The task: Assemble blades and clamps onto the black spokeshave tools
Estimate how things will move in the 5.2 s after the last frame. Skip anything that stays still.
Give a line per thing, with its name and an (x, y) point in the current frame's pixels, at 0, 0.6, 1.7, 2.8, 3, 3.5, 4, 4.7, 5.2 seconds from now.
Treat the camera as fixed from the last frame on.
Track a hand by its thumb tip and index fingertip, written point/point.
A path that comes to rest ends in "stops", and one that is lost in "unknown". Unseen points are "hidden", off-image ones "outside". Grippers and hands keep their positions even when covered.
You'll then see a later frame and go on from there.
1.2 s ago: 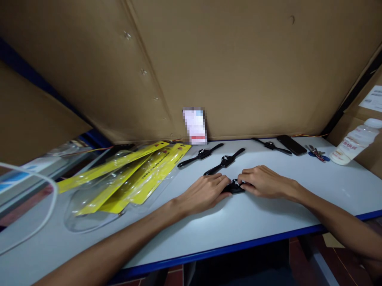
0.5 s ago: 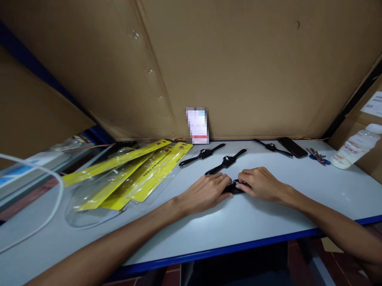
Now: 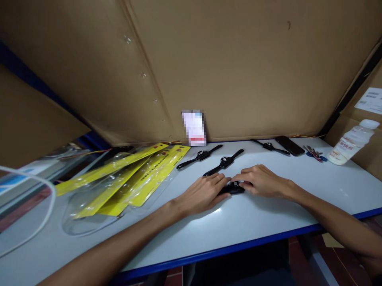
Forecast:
black spokeshave: (235, 188) (234, 187) (235, 187) (235, 188) (233, 184) (230, 174) (230, 174) (236, 162) (242, 157)
black spokeshave: (225, 162) (225, 162) (225, 162) (225, 162) (225, 162) (226, 162) (228, 162) (238, 153) (242, 148)
black spokeshave: (202, 156) (202, 156) (202, 156) (202, 156) (202, 156) (202, 156) (205, 157) (213, 152) (236, 188)
black spokeshave: (268, 146) (268, 146) hidden hidden (267, 155) (267, 154) (267, 153) (267, 154) (265, 148)
left hand: (230, 194)/(230, 184) (231, 194)/(232, 184) (230, 193)/(232, 182) (228, 194)/(220, 193) (225, 189)/(218, 191) (215, 168)/(211, 159) (198, 164)/(200, 160) (205, 164)/(208, 150) (223, 195)/(234, 181)
right hand: (243, 184)/(232, 185) (238, 185)/(241, 186) (253, 153)/(255, 158) unknown

